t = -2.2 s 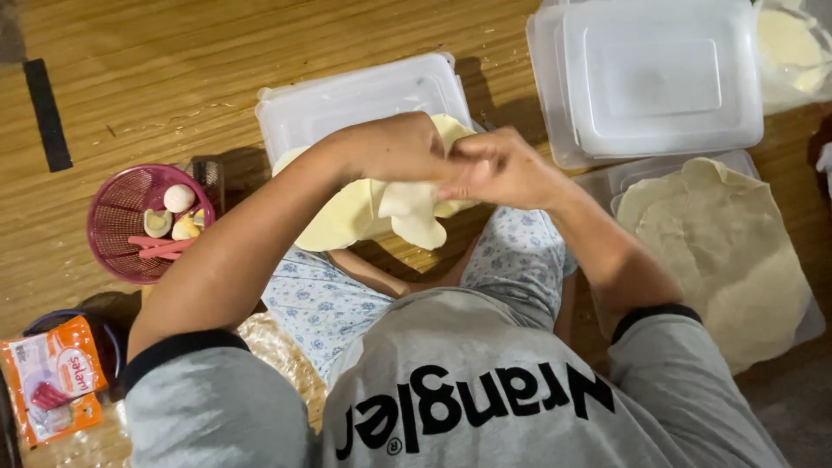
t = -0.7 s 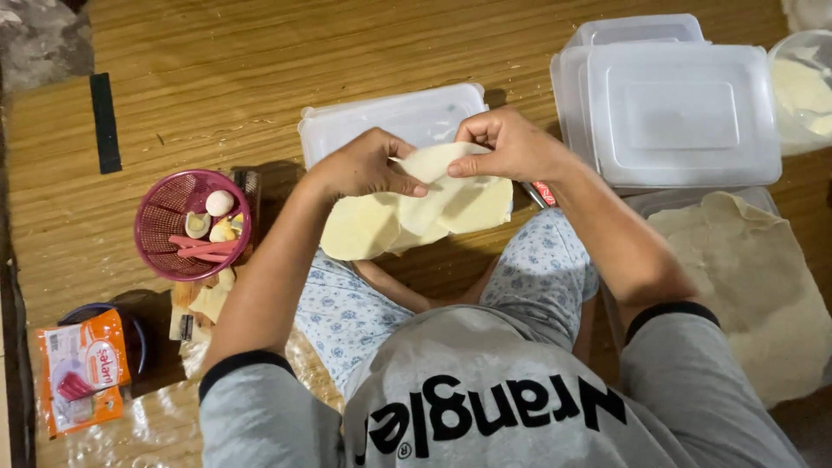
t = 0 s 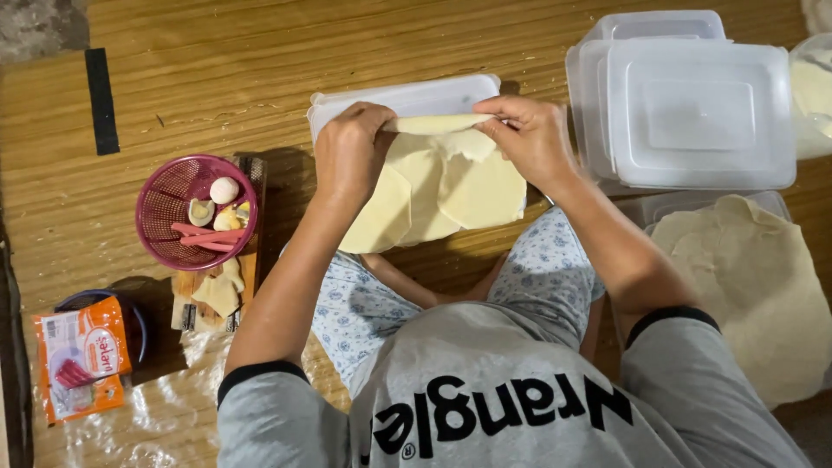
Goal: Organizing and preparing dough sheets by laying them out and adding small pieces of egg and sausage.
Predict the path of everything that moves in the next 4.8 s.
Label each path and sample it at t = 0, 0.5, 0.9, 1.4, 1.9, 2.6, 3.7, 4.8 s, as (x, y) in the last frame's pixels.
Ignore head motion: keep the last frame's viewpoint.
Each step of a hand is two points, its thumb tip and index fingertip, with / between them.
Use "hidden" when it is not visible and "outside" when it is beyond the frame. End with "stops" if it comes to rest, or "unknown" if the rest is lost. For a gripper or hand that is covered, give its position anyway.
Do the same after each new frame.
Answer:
round dough sheet: (439, 131) (430, 128) (420, 108) (417, 133) (417, 132) (426, 146) (446, 119) (446, 119)
round dough sheet: hidden hidden hidden hidden hidden (760, 290) (760, 290) (746, 276)
left hand: (392, 136)/(396, 121) (388, 126)/(391, 121) (389, 123)/(390, 120) (394, 172)/(391, 156) (416, 193)/(393, 157) (409, 153)/(393, 122) (503, 169)/(517, 144) (748, 201)/(753, 195)
right hand: (480, 124)/(477, 108) (474, 116)/(472, 105) (457, 118)/(454, 112) (458, 156)/(454, 149) (457, 176)/(453, 145) (415, 114)/(421, 106) (662, 233)/(662, 230) (729, 249)/(749, 258)

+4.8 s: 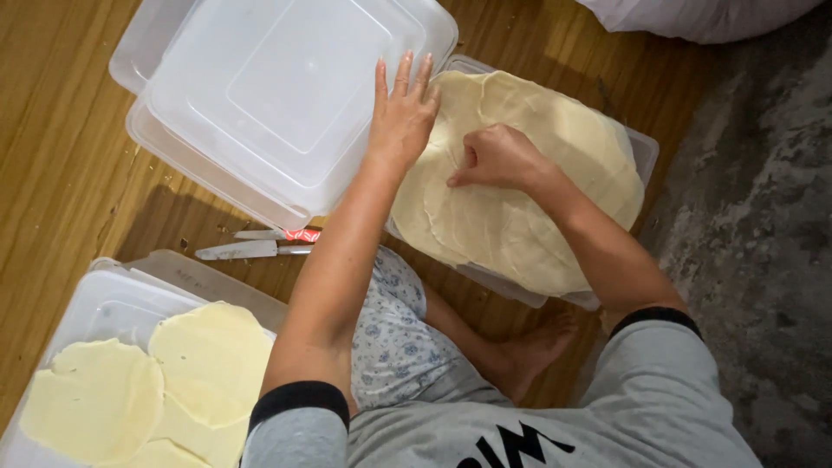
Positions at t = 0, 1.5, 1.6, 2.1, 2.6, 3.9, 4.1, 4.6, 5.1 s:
round dough sheet: (514, 137) (515, 124) (528, 127) (581, 137) (615, 153) outside outside outside outside
left hand: (428, 108)/(427, 93) (400, 222)/(401, 197) (416, 221)/(424, 199) (550, 191)/(555, 179) (618, 190)/(618, 187) outside outside outside outside
right hand: (455, 184)/(479, 171) (526, 105)/(537, 107) (551, 102)/(559, 106) (638, 115)/(641, 124) (679, 157)/(677, 169) outside/(178, 447) outside (158, 451)/(178, 450) outside

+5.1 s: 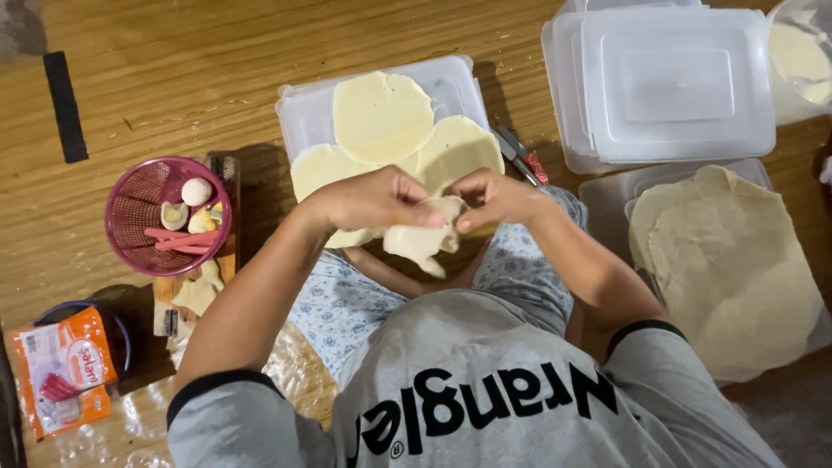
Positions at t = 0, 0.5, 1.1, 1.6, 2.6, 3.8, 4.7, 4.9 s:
round dough sheet: (426, 238) (504, 191) (518, 215) (487, 189) (456, 77) (470, 113) stops
left hand: (439, 219)/(431, 225) (419, 189)/(424, 185) (473, 235)/(475, 212) (427, 184)/(437, 168) (412, 70)/(417, 60) (464, 181)/(451, 149) (635, 322)/(652, 321) (637, 321)/(649, 319)
right hand: (461, 233)/(454, 219) (502, 197)/(502, 193) (544, 238)/(545, 224) (523, 180)/(519, 174) (502, 68)/(497, 59) (631, 247)/(629, 234) (791, 314)/(781, 318) (796, 313)/(796, 320)

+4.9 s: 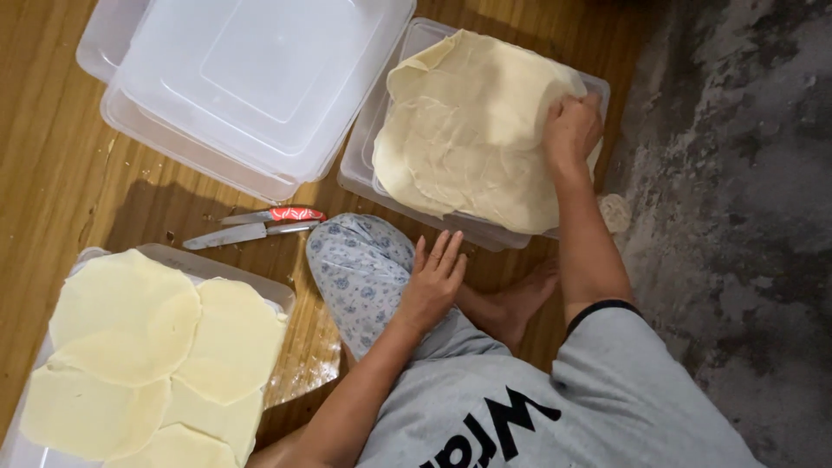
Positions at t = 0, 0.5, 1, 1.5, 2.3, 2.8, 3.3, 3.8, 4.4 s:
round dough sheet: (514, 104) (514, 104) (514, 104) (514, 104) (507, 48) (500, 60) (436, 49) (271, 161) (201, 459)
left hand: (458, 266)/(463, 255) (457, 264)/(459, 257) (456, 263)/(458, 256) (441, 224)/(445, 215) (478, 70)/(488, 62) (469, 62)/(472, 60) (412, 27)/(413, 37) (236, 125)/(229, 115) outside/(107, 410)
right hand: (559, 103)/(565, 105) (559, 102)/(561, 113) (564, 100)/(564, 103) (532, 63)/(537, 80) (477, 89)/(477, 82) (498, 106)/(499, 91) (416, 80)/(429, 91) (316, 145)/(339, 157) outside/(184, 423)

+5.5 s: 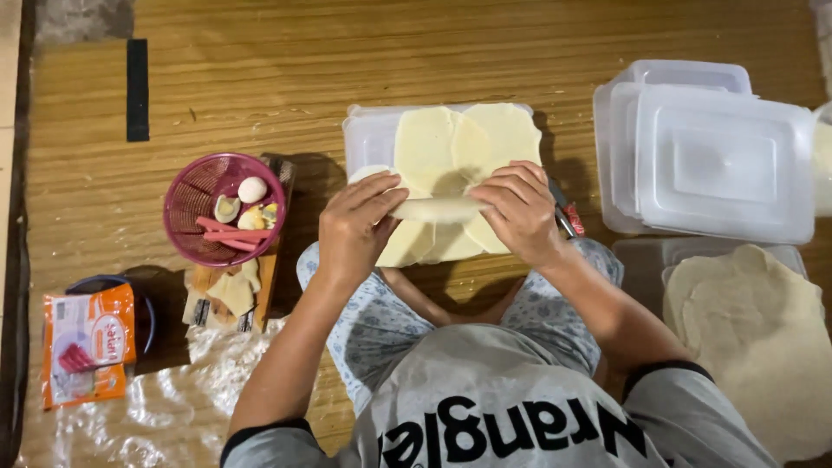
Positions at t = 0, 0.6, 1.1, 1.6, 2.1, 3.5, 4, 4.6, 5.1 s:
round dough sheet: (437, 209) (410, 169) (392, 141) (397, 153) (385, 149) stops
red-handled knife: (567, 208) (567, 208) (567, 208) (567, 208) (567, 208) (581, 215) (465, 204) (447, 208) (449, 207)
boiled egg half: (226, 208) (226, 208) (226, 208) (226, 208) (226, 208) hidden (210, 165) (358, 206) (390, 224)
left hand: (405, 204)/(408, 194) (371, 171)/(374, 157) (362, 169)/(368, 153) (381, 201)/(375, 170) (386, 210)/(371, 169) (235, 187)/(231, 196) (223, 172)/(186, 154) (352, 203)/(363, 193) (388, 219)/(398, 208)
right hand: (471, 192)/(471, 190) (453, 165)/(447, 146) (430, 157)/(421, 149) (431, 183)/(421, 168) (531, 168)/(535, 148) (567, 207)/(570, 197) (467, 198)/(460, 182) (441, 210)/(427, 217) (423, 218)/(421, 209)

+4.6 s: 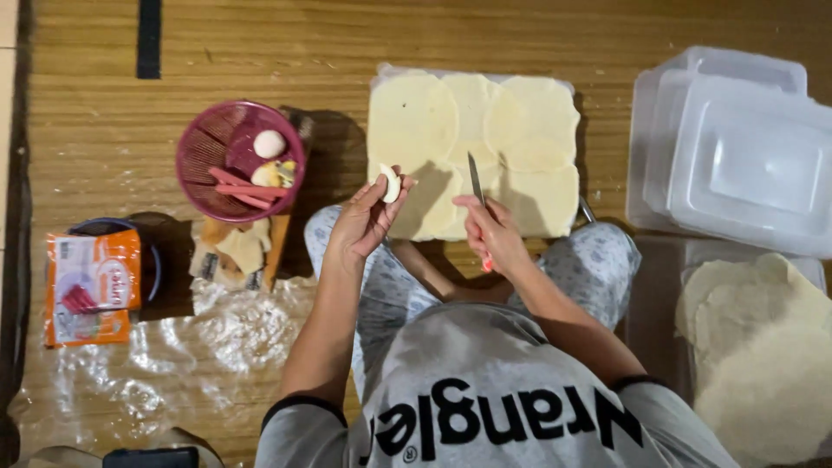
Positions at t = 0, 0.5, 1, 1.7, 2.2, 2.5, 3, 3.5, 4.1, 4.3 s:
red-handled knife: (478, 198) (481, 196) (364, 166) (425, 224) (422, 227) (422, 227) (436, 216) (440, 216) (444, 209) (451, 213)
boiled egg half: (389, 183) (420, 207) (313, 230) (388, 213) (411, 217) (410, 219) (389, 217) (393, 214) (393, 215) (387, 208)
left hand: (381, 179)/(393, 170) (418, 202)/(428, 190) (314, 228)/(309, 213) (390, 220)/(382, 197) (412, 229)/(407, 205) (412, 231)/(408, 209) (393, 221)/(389, 206) (406, 213)/(407, 207) (404, 217)/(402, 211) (402, 219)/(389, 194)
right hand: (472, 199)/(455, 204) (453, 205)/(451, 195) (333, 183)/(333, 174) (420, 233)/(412, 204) (430, 235)/(423, 211) (428, 235)/(421, 211) (439, 222)/(427, 193) (441, 220)/(425, 202) (460, 216)/(442, 198) (453, 220)/(444, 197)

